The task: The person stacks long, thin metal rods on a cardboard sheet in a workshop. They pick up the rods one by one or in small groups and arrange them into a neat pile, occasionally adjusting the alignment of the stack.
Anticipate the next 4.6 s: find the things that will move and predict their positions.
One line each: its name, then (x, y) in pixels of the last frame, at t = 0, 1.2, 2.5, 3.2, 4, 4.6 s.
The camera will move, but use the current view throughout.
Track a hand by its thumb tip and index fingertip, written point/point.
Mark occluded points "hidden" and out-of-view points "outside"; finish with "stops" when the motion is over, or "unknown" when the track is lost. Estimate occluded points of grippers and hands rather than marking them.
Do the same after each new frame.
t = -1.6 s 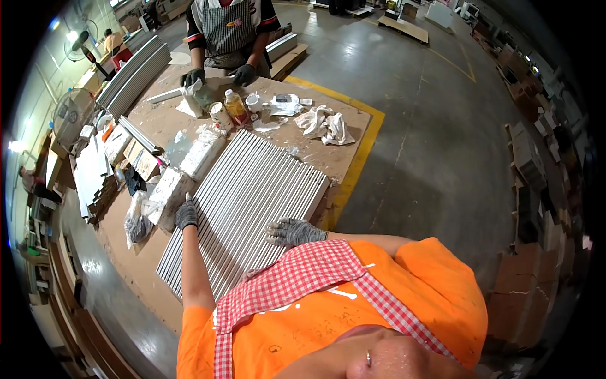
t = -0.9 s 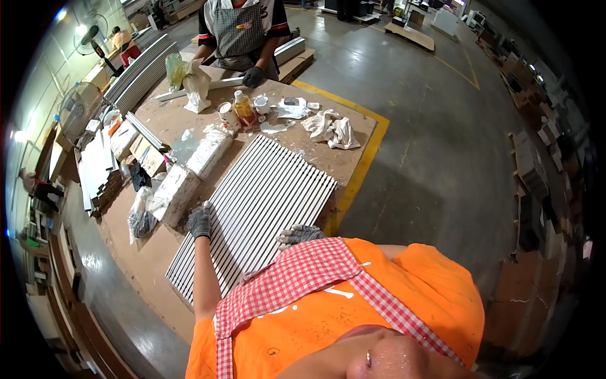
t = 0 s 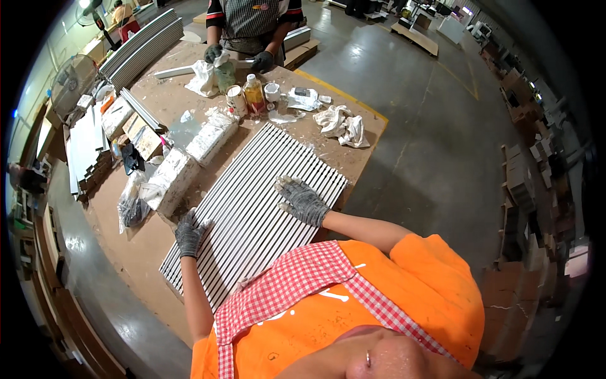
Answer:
bundle of white metal rods: (219, 193) (213, 195) (208, 202) (181, 182) (113, 275) (176, 233)
left hand: (207, 223)/(193, 210) (211, 220)/(192, 206) (207, 218)/(193, 202) (191, 201)/(171, 193) (79, 255)/(81, 261) (144, 246)/(147, 245)
right hand: (281, 205)/(277, 184) (286, 201)/(281, 184) (286, 202)/(280, 186) (280, 206)/(277, 188) (258, 231)/(251, 215) (258, 210)/(255, 191)

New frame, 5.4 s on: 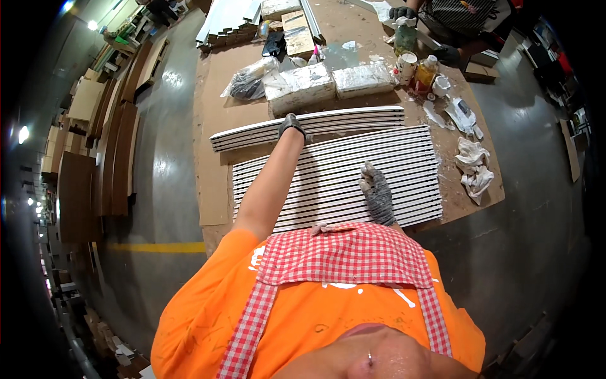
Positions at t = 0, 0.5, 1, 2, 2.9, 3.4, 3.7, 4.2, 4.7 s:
bundle of white metal rods: (305, 124) (306, 117) (308, 120) (320, 115) (322, 113) stops
left hand: (293, 111)/(295, 119) (297, 100)/(302, 108) (278, 132)/(267, 116) (286, 113)/(267, 107) (270, 111)/(263, 115) (318, 163)/(314, 143) (313, 158)/(309, 142) (327, 158)/(327, 134) (330, 157)/(328, 129)

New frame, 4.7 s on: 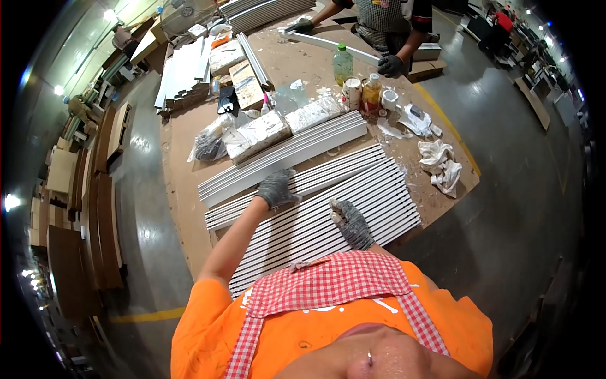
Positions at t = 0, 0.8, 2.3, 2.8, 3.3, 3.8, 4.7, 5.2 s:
bundle of white metal rods: (296, 184) (201, 121) (274, 180) (285, 183) (283, 178) stops
left hand: (300, 199)/(293, 173) (211, 107)/(191, 106) (252, 175)/(259, 176) (267, 170)/(274, 173) (262, 176)/(271, 180) (268, 196)/(250, 175) (284, 191)/(272, 164) (289, 188)/(276, 171)

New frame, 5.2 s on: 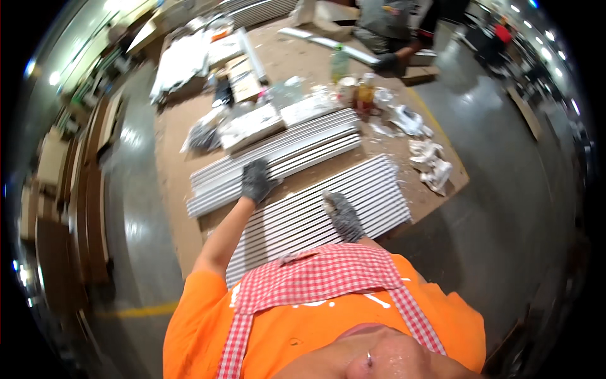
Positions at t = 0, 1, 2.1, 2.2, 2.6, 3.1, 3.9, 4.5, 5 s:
bundle of white metal rods: (308, 194) (308, 194) (308, 194) (308, 194) (308, 194) (308, 194) (293, 197) (299, 198) (300, 199)
left hand: (281, 181)/(269, 164) (288, 178)/(280, 154) (281, 154)/(265, 138) (281, 158)/(267, 141) (282, 159)/(268, 141) (282, 214)/(270, 197) (286, 203)/(271, 192) (282, 218)/(269, 197) (279, 215)/(267, 195)
right hand: (325, 206)/(325, 196) (322, 206)/(323, 195) (324, 207)/(324, 196) (324, 209)/(325, 198) (326, 207)/(327, 196) (324, 202)/(324, 193) (322, 206)/(322, 199) (316, 214)/(315, 208) (318, 210)/(317, 205)

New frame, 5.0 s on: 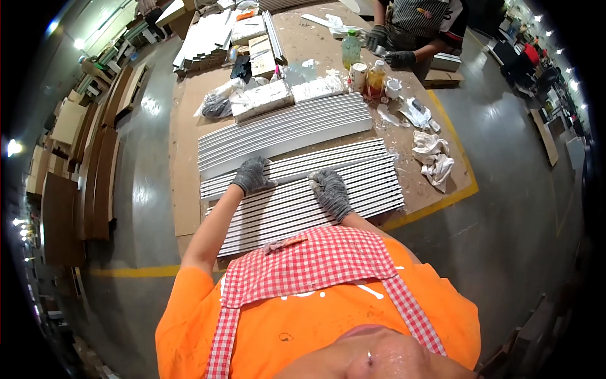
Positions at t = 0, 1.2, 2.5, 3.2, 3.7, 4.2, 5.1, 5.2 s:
bundle of white metal rods: (294, 168) (207, 101) (253, 164) (279, 166) (276, 166) (273, 167) (290, 166) (291, 165)
left hand: (274, 183)/(267, 163) (218, 97)/(204, 95) (223, 167)/(227, 170) (265, 162)/(267, 168) (248, 166)/(259, 172) (211, 196)/(186, 177) (220, 200)/(200, 186) (221, 198)/(201, 183)
right hand: (311, 183)/(312, 179) (313, 179)/(315, 177) (345, 140)/(336, 140) (366, 139)/(367, 141) (363, 135)/(370, 147) (368, 134)/(372, 143) (380, 131)/(382, 139) (389, 132)/(389, 138)

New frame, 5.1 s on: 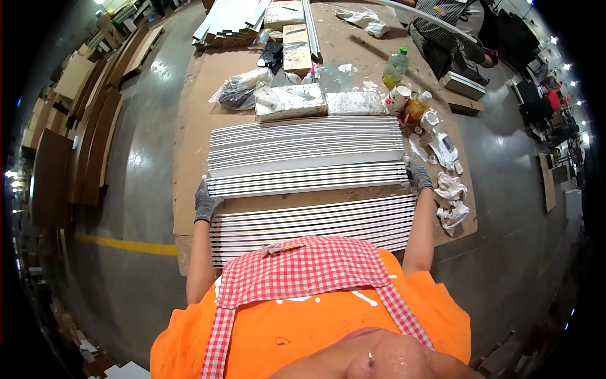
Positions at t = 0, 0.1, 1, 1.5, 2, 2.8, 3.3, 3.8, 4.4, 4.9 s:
bundle of white metal rods: (308, 178) (310, 177) (311, 177) (312, 173) (311, 175) (306, 163) stops
wide stack of white metal rods: (312, 225) (312, 225) (312, 225) (312, 225) (312, 225) (313, 218) (314, 209) (312, 214) (300, 217) (290, 220)
left hand: (224, 195)/(205, 176) (226, 193)/(207, 173) (225, 193)/(211, 176) (218, 181)/(202, 167) (215, 171)/(207, 164) (266, 198)/(267, 190) (288, 208)/(282, 189) (279, 200)/(274, 185) (271, 184)/(262, 191) (277, 181)/(271, 187)
right hand: (404, 159)/(403, 165) (412, 161)/(410, 166) (399, 169)/(409, 154) (418, 155)/(418, 152) (408, 155)/(410, 147) (350, 197)/(361, 181) (344, 194)/(348, 184) (335, 198)/(339, 185) (335, 195)/(336, 185) (345, 191)/(344, 183)

